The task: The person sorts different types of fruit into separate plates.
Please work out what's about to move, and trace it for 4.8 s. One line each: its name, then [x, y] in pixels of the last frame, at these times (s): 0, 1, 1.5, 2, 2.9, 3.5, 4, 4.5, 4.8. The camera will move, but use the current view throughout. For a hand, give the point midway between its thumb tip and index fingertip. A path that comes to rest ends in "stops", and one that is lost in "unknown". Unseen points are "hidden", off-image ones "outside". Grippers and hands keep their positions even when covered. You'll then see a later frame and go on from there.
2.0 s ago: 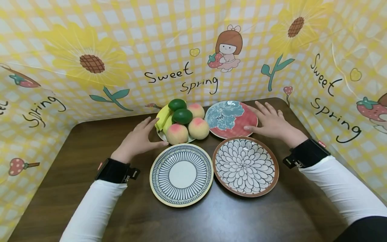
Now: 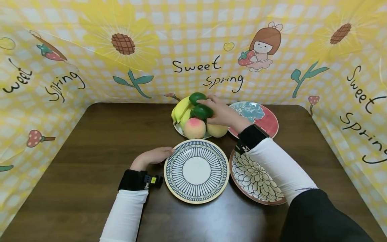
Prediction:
dark green lime: [203, 112] [200, 111] [201, 109] [201, 114] [198, 134] [197, 152] [197, 161] stops
right hand: [197, 111] [188, 111] [189, 109] [189, 114] [186, 136] [186, 155] [187, 165] stops

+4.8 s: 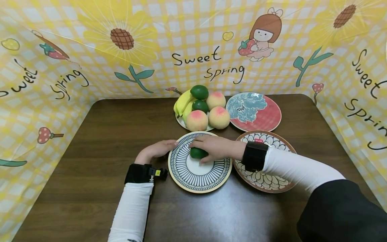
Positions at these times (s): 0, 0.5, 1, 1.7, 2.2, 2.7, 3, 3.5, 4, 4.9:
right hand: [188, 155] [185, 148] [181, 126] [182, 106] [186, 100] [188, 94] [189, 92] [188, 91] [188, 91] [192, 89]

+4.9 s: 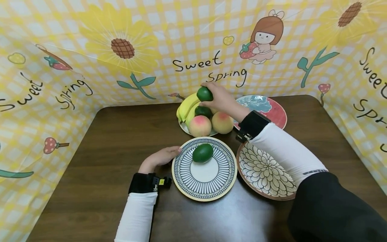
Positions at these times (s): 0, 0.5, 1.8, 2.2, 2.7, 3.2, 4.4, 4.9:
dark green lime: [205, 95] [209, 108] [218, 152] [220, 161] [218, 166] [218, 167] [223, 167] [223, 167]
right hand: [194, 95] [197, 108] [208, 154] [210, 164] [209, 168] [209, 169] [193, 98] [191, 112]

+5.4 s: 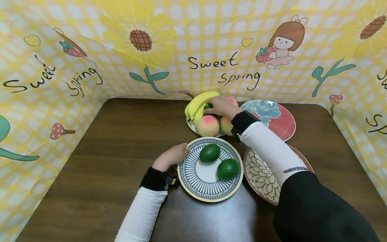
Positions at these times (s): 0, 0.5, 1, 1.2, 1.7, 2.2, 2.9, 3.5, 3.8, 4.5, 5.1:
dark green lime: [209, 108] [208, 107] [207, 105] [207, 104] [207, 105] [210, 104] [212, 111] [209, 137] [207, 162] [204, 184] [205, 185]
right hand: [201, 111] [197, 108] [196, 106] [196, 106] [196, 106] [200, 103] [200, 112] [196, 139] [195, 163] [194, 186] [195, 189]

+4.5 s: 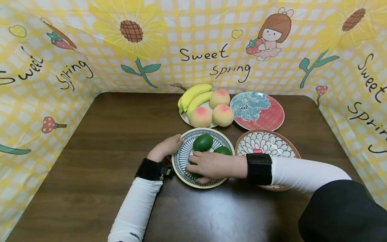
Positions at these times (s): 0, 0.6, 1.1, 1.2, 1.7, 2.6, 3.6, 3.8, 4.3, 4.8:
left hand: [178, 139] [178, 139] [178, 139] [178, 140] [178, 139] [178, 141] [176, 141] [176, 141] [194, 109] [202, 114]
right hand: [188, 174] [189, 177] [199, 161] [213, 153] [267, 140] [281, 150] [284, 155] [284, 156] [282, 155] [280, 152]

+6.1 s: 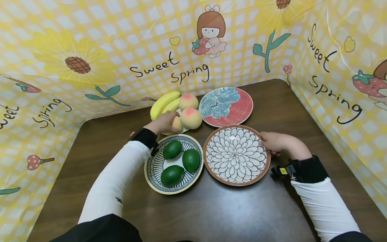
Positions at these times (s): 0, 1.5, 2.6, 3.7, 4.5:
yellow-pink peach: [175, 124] [186, 116] [242, 150] stops
left hand: [174, 123] [186, 119] [242, 151] [244, 145] [199, 118]

